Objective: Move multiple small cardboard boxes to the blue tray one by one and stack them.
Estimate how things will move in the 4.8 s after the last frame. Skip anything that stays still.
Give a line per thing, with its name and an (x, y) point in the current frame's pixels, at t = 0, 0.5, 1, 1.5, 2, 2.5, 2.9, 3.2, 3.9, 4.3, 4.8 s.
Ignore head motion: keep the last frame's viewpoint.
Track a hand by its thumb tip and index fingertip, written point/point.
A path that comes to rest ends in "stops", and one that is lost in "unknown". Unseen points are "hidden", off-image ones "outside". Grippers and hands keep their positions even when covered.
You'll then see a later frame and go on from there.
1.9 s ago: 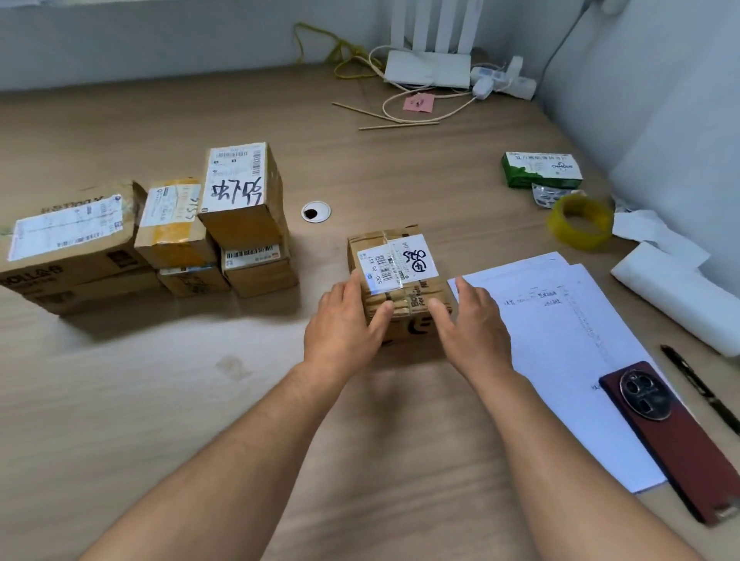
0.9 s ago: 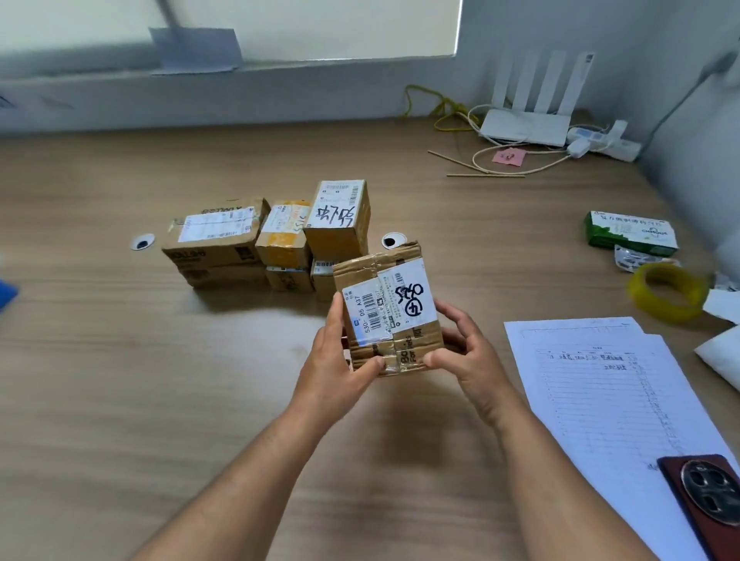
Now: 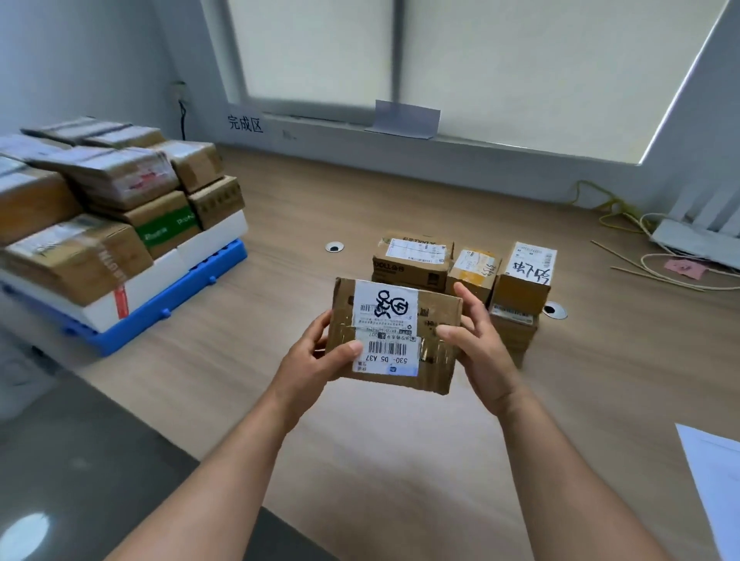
taped cardboard box marked 0925: (393, 335) (162, 328) (21, 328) (15, 267) (55, 221) (56, 211) (49, 216) (51, 216) (59, 220) stops
left hand: (365, 346)/(348, 309) (99, 355)/(110, 317) outside outside outside outside outside outside/(0, 192) outside/(2, 197) outside (0, 247)/(29, 222)
right hand: (435, 332)/(449, 284) (209, 365)/(220, 298) (66, 351)/(82, 288) (25, 283)/(55, 238) (45, 231)/(93, 206) (43, 218)/(80, 202) (36, 214)/(54, 226) (39, 211)/(41, 228) (36, 209)/(77, 221) (33, 205)/(42, 231) (85, 261)/(105, 244)

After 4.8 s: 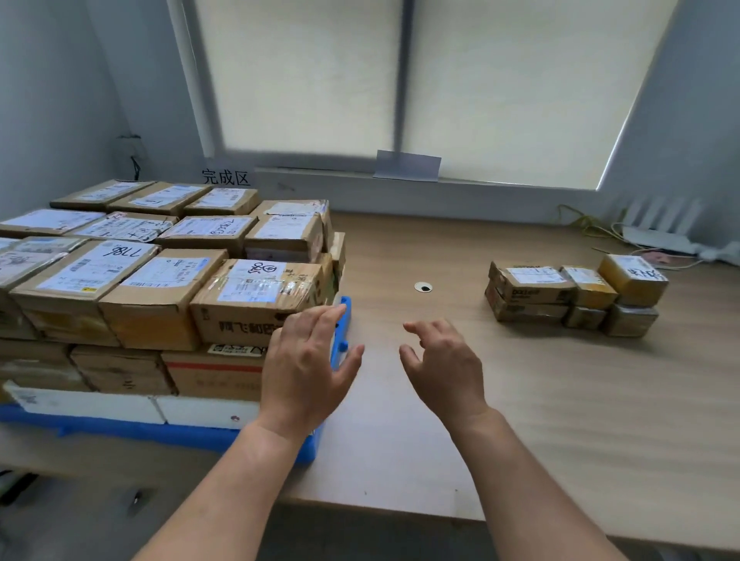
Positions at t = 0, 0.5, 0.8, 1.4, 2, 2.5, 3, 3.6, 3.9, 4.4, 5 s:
cardboard box with black DOLL print: (532, 283) (532, 283) (532, 283) (532, 283) (532, 283) (531, 274) (531, 282) (548, 274) (546, 257) (521, 221) (377, 176)
left hand: (360, 342)/(340, 308) (496, 411)/(468, 374) (579, 415)/(544, 380) (585, 337)/(548, 317) (531, 286)/(505, 269) (514, 285)/(505, 272) (511, 298)/(503, 275) (523, 302)/(508, 269) (511, 284)/(491, 249) (474, 258)/(448, 216) (326, 195)/(305, 152)
right hand: (408, 339)/(405, 317) (544, 401)/(541, 372) (623, 404)/(618, 377) (623, 331)/(619, 309) (568, 292)/(576, 276) (558, 285)/(564, 273) (555, 296)/(563, 288) (582, 300)/(594, 265) (585, 284)/(595, 245) (568, 246)/(574, 210) (412, 194)/(421, 166)

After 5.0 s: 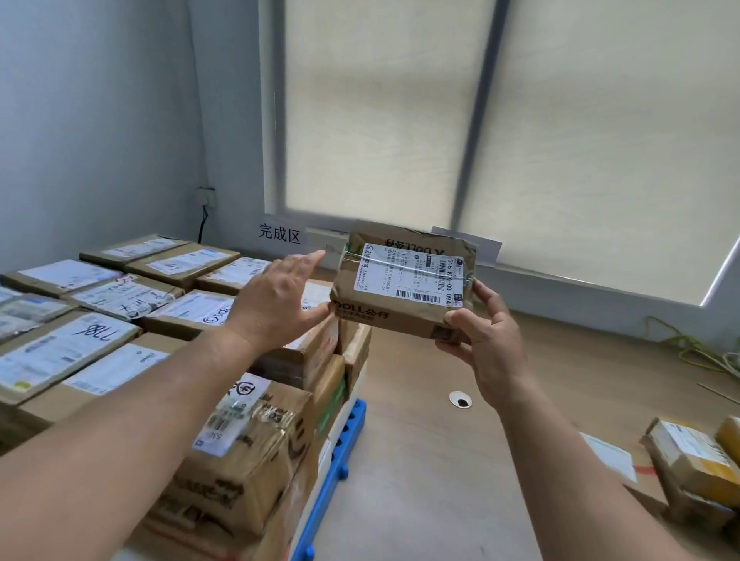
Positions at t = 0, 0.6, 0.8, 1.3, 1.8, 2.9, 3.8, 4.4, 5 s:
cardboard box with black DOLL print: (405, 281) (327, 265) (320, 273) (312, 282) stops
flat cardboard box with red stripe: (624, 468) (624, 468) (624, 468) (624, 468) (624, 468) (624, 468) (624, 468) (597, 454) (627, 467)
left hand: (334, 301)/(321, 245) (273, 261)/(279, 253) (268, 268)/(274, 257) (263, 274)/(265, 267) (274, 270)/(270, 242) (570, 446)/(546, 399) (605, 466)/(581, 427) (566, 447)/(548, 428) (582, 471)/(576, 434)
right hand: (445, 316)/(463, 279) (343, 274)/(362, 259) (336, 274)/(343, 267) (334, 281)/(329, 283) (355, 292)/(369, 286) (614, 449)/(603, 416) (660, 485)/(671, 478) (643, 479)/(641, 472) (675, 517)/(690, 475)

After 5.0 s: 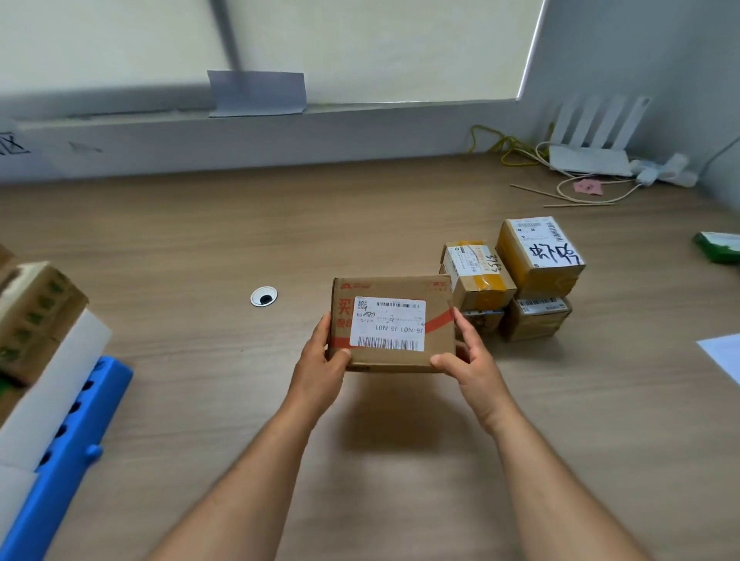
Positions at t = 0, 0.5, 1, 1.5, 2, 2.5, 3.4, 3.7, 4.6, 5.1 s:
flat cardboard box with red stripe: (392, 323) (418, 327) (424, 334) (301, 390) outside hidden outside outside outside outside
left hand: (343, 349)/(339, 308) (348, 379)/(334, 313) (300, 374)/(290, 298) (83, 457)/(2, 327) unknown
right hand: (431, 358)/(451, 306) (489, 395)/(515, 308) (525, 457)/(548, 316) outside/(479, 385) unknown

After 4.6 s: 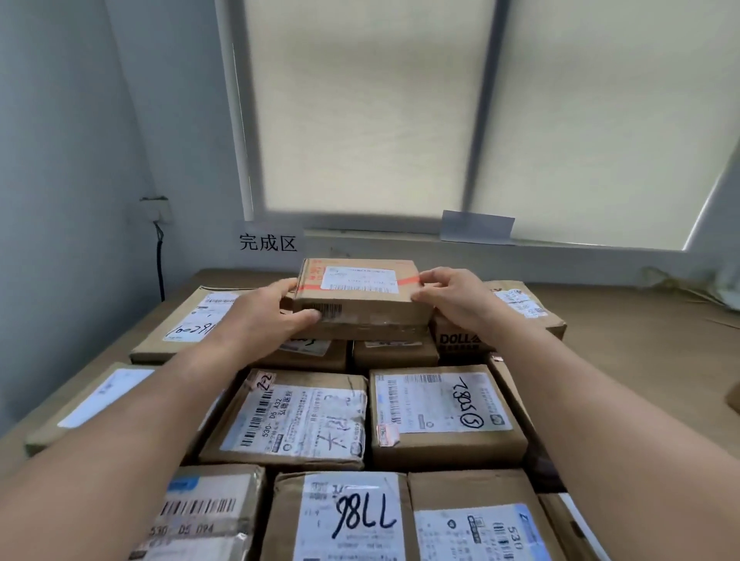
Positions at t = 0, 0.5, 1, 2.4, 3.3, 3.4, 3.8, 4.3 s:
flat cardboard box with red stripe: (358, 293) (370, 296) (405, 305) stops
left hand: (319, 310)/(304, 275) (327, 312)/(309, 267) (416, 300)/(389, 248) outside outside outside outside outside
right hand: (411, 291)/(412, 279) (426, 289)/(427, 278) (497, 312)/(489, 274) outside outside outside outside outside

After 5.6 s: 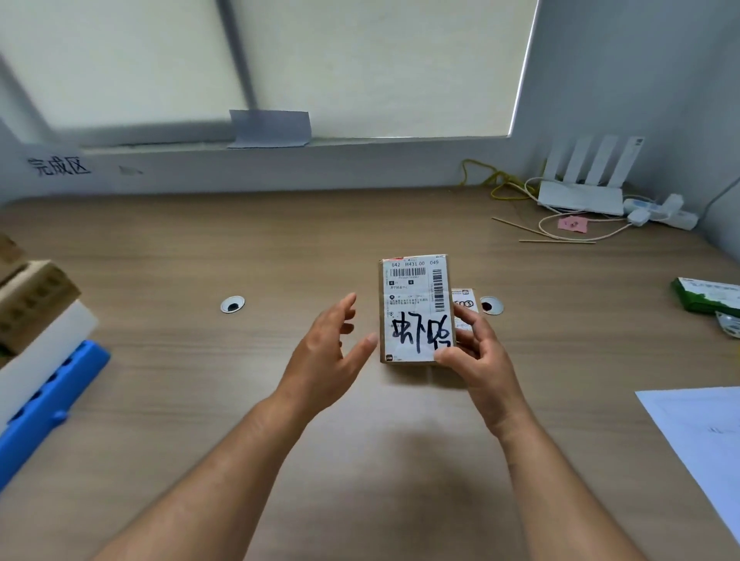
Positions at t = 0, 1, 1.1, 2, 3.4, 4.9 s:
narrow yellow-taped box with bold handwriting: (416, 309) outside outside outside outside outside
left hand: (372, 336)/(351, 291) outside outside outside outside outside
right hand: (438, 355)/(442, 304) outside outside outside outside outside

